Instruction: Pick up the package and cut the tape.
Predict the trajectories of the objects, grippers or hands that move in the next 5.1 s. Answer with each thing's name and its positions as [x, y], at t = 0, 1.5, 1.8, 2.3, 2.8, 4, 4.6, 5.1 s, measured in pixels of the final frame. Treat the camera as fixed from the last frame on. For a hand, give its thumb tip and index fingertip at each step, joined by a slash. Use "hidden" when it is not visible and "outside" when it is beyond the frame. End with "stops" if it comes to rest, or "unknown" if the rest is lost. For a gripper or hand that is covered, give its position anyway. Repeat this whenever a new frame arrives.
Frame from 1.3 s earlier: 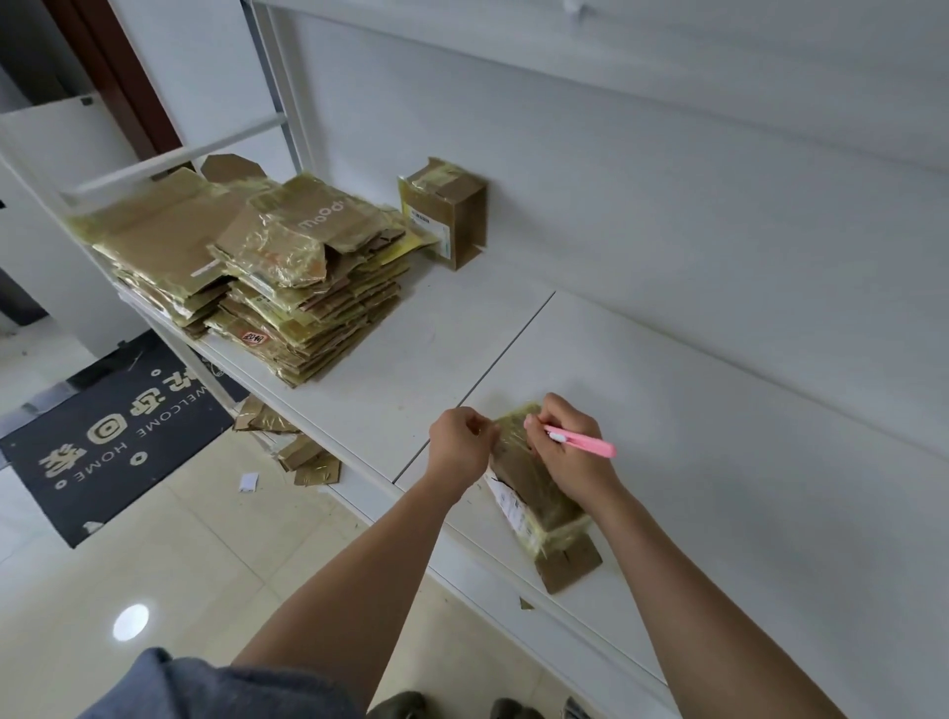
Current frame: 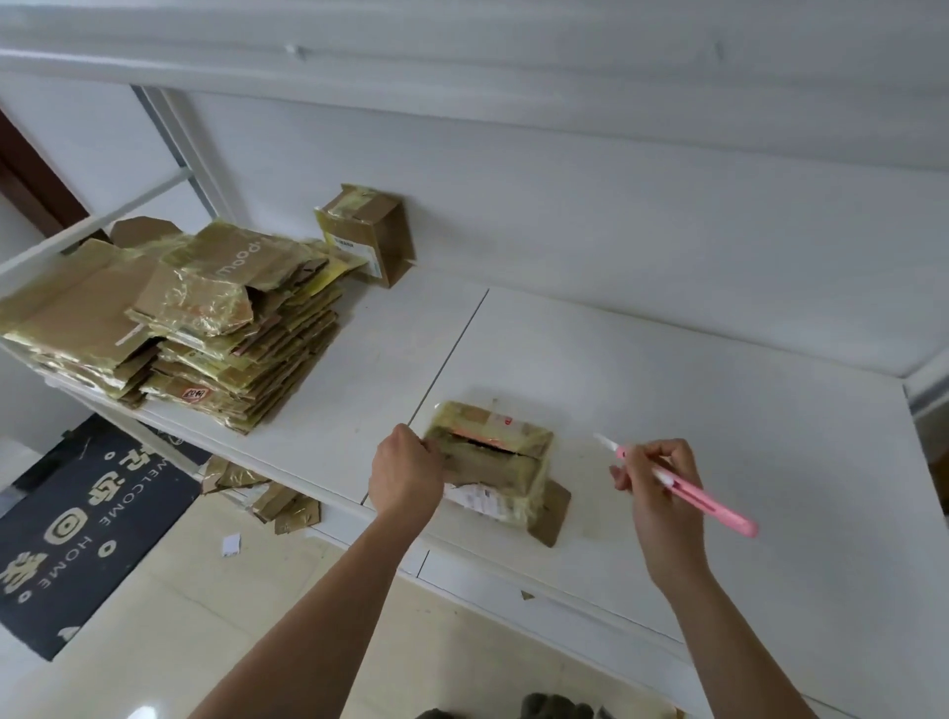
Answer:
small taped cardboard box with red-printed tape: [491, 464] [500, 474] [501, 474] [488, 472] [510, 483] [492, 467] [490, 468] [440, 471]
pink utility knife: [682, 488] [603, 523] [608, 548] [596, 468] [646, 506] [599, 465] [605, 510] [655, 505]
left hand: [413, 446]/[415, 451] [520, 489]/[503, 421] [520, 488]/[506, 422] [442, 453]/[406, 450] [547, 497]/[489, 422] [496, 488]/[497, 414] [497, 491]/[496, 419] [452, 418]/[416, 420]
right hand: [627, 450]/[634, 462] [574, 478]/[581, 503] [566, 505]/[570, 527] [573, 429]/[577, 445] [628, 459]/[624, 472] [562, 440]/[574, 457] [565, 476]/[578, 497] [658, 490]/[652, 480]

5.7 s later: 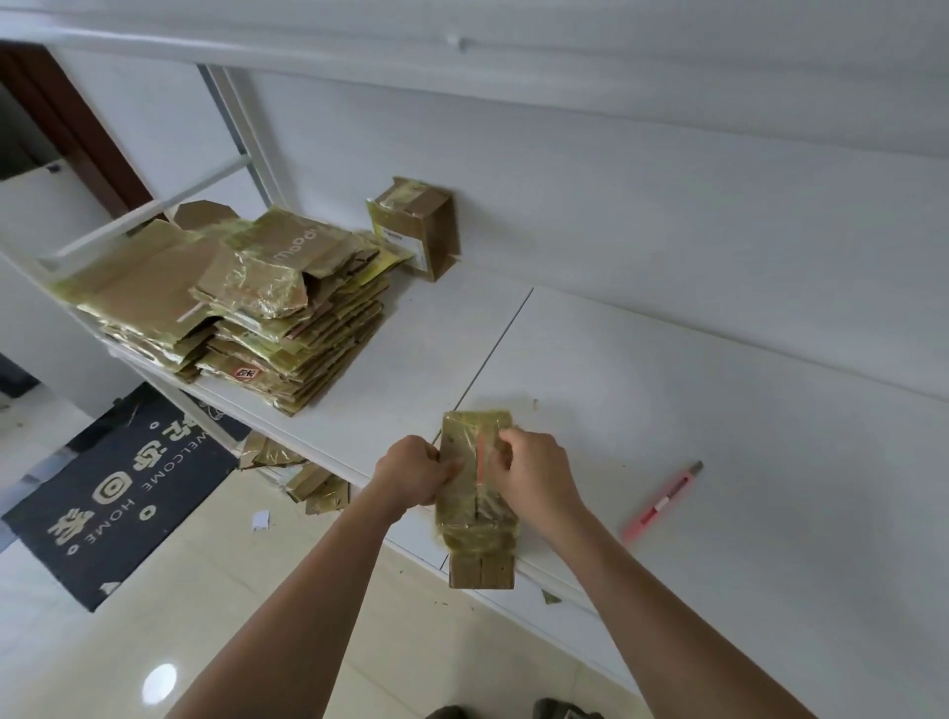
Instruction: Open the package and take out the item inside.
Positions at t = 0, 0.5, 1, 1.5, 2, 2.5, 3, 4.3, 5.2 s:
small taped cardboard box with red-printed tape: [477, 492] [473, 494] [472, 494] [466, 490] [483, 499] [479, 502] [502, 474] [498, 465] [491, 464]
pink utility knife: [661, 503] [661, 503] [661, 503] [661, 503] [661, 503] [661, 503] [661, 503] [612, 421] [592, 434]
left hand: [459, 460]/[443, 482] [446, 466]/[439, 483] [444, 460]/[437, 481] [433, 460]/[426, 442] [484, 477]/[448, 438] [460, 468]/[450, 448] [474, 439]/[508, 401] [504, 424]/[487, 396] [496, 415]/[483, 398]
right hand: [490, 435]/[501, 461] [465, 466]/[491, 452] [478, 457]/[496, 454] [507, 474]/[523, 419] [504, 479]/[514, 449] [512, 488]/[519, 459] [559, 470]/[546, 463] [575, 398]/[572, 409] [558, 413]/[560, 433]

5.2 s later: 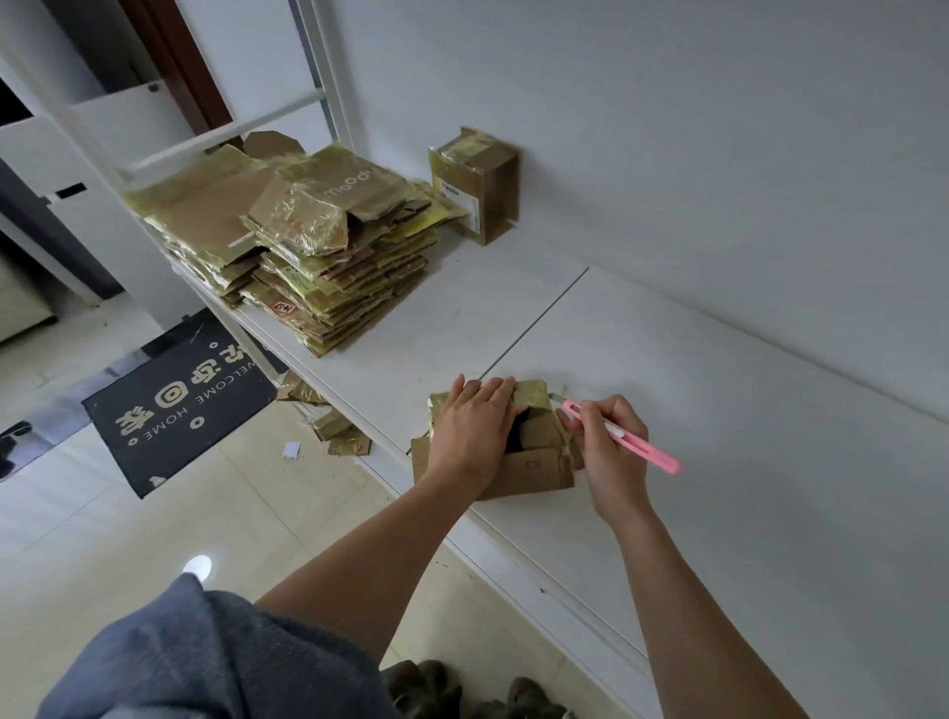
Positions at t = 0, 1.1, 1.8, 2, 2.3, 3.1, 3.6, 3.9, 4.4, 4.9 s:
small taped cardboard box with red-printed tape: [504, 443] [507, 443] [500, 481] [523, 491] [515, 492] [542, 435] stops
pink utility knife: [618, 434] [651, 444] [619, 475] [638, 482] [634, 500] [678, 520] [670, 504] [674, 522] [698, 565] [682, 546]
left hand: [517, 394]/[509, 374] [513, 402]/[518, 377] [454, 442]/[461, 393] [464, 408]/[481, 371] [554, 439]/[513, 433] [560, 476]/[560, 431] stops
right hand: [586, 405]/[583, 426] [619, 408]/[616, 422] [589, 437]/[587, 449] [615, 447]/[613, 452] [618, 462]/[613, 472] [644, 465]/[643, 483] [627, 460]/[635, 485] [630, 478]/[637, 499] [649, 505]/[646, 525] [637, 493]/[638, 512]

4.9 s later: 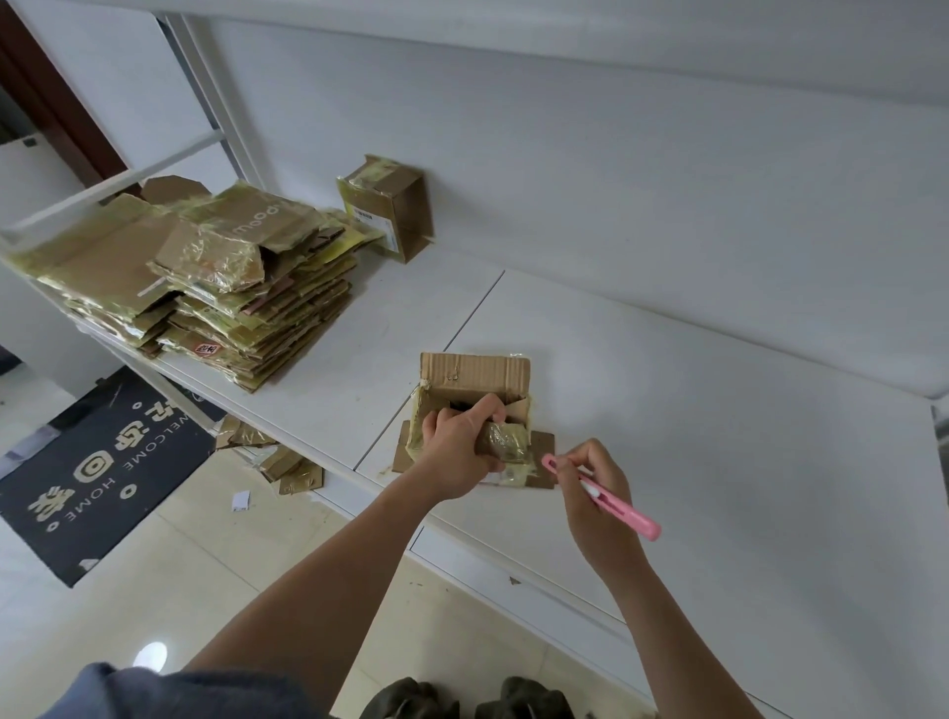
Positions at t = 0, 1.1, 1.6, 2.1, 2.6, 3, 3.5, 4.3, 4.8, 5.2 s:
small taped cardboard box with red-printed tape: [474, 422] [475, 420] [479, 417] [466, 415] [472, 415] [468, 416] [470, 421] [470, 409] [451, 444] [460, 434]
pink utility knife: [599, 495] [615, 491] [599, 514] [611, 484] stops
left hand: [499, 457]/[495, 419] [501, 452]/[494, 408] [455, 445]/[448, 382] [430, 452]/[420, 425] [437, 463]/[449, 412] [436, 461]/[443, 427] [422, 422]/[427, 392] [385, 390]/[395, 377] [410, 435]/[398, 438] [391, 444]/[394, 434]
right hand: [559, 459]/[564, 476] [570, 451]/[572, 464] [605, 476]/[602, 438] [485, 441]/[489, 425] [528, 492]/[498, 473] [481, 425]/[536, 372] [548, 414]/[545, 442] [546, 396]/[544, 424] [525, 489]/[491, 481] [501, 440]/[523, 392]

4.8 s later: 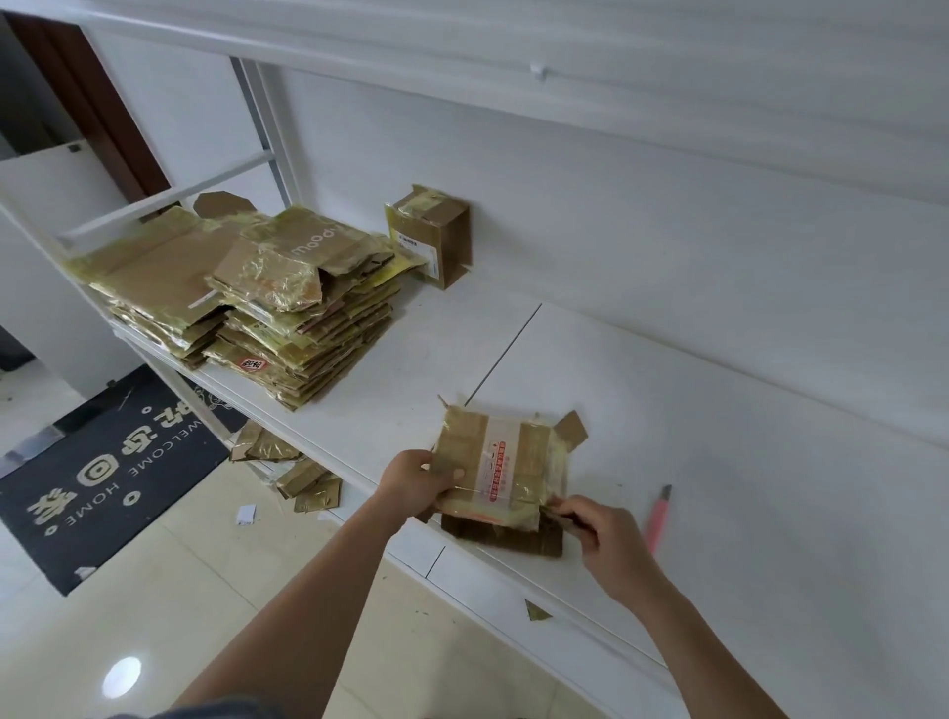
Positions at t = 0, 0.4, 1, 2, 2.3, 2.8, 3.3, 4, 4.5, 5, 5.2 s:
small taped cardboard box with red-printed tape: [501, 477] [511, 469] [499, 504] [488, 498] [499, 493] [505, 401] [324, 323] [295, 256] [299, 243] [302, 263] [300, 258]
left hand: [461, 467]/[446, 468] [441, 474]/[444, 464] [485, 532]/[488, 476] [500, 522]/[475, 458] [459, 516]/[429, 505] [428, 428]/[441, 415] [253, 333]/[248, 312] [244, 254]/[244, 239] [254, 239]/[256, 239] [260, 267]/[261, 268] [257, 263]/[259, 259]
right hand: [574, 529]/[543, 518] [555, 478]/[576, 430] [529, 506]/[532, 456] [514, 515]/[531, 465] [526, 515]/[542, 473] [520, 455]/[556, 402] [346, 363]/[375, 329] [311, 274]/[355, 248] [323, 252]/[349, 254] [315, 280]/[366, 274] [314, 273]/[366, 260]

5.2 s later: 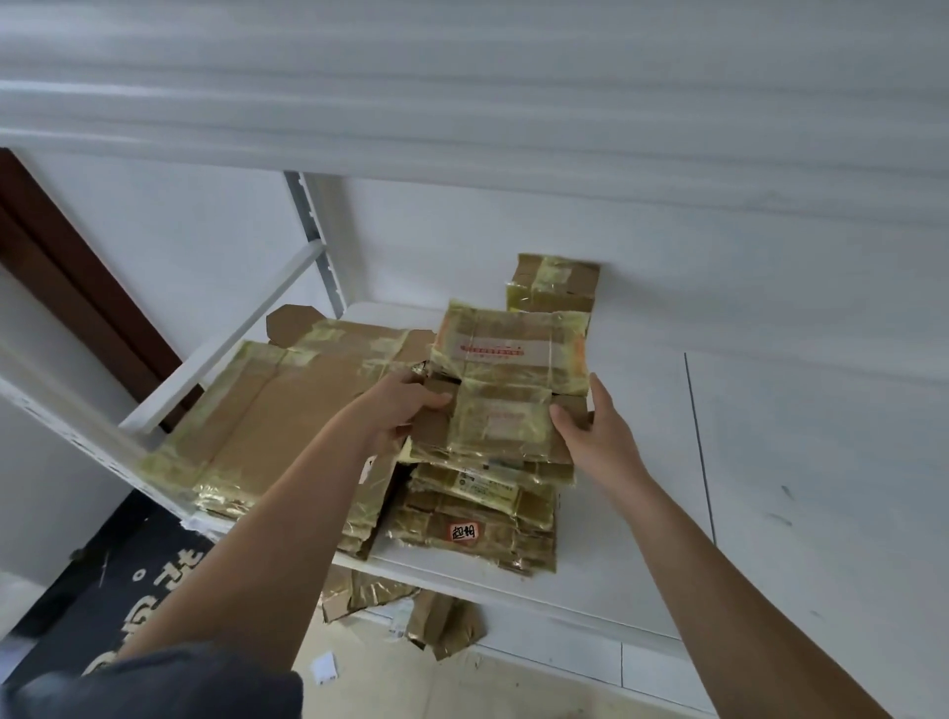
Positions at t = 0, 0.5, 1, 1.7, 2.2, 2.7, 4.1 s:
small taped cardboard box with red-printed tape: [507, 384] [506, 380] [491, 381] [483, 410] [500, 426] [502, 430] [503, 404]
small brown cardboard box with white label: [553, 286] [553, 286] [553, 286] [553, 286] [553, 286] [553, 286] [507, 402]
left hand: [448, 403]/[441, 394] [455, 394]/[431, 396] [436, 385]/[420, 374] [442, 435]/[453, 386] [498, 364]/[496, 344] [520, 399]/[515, 364] [469, 397]/[450, 411]
right hand: [551, 402]/[590, 369] [569, 394]/[595, 355] [548, 401]/[579, 374] [525, 416]/[537, 364] [538, 425]/[544, 394] [586, 316]/[622, 310] [535, 446]/[528, 463]

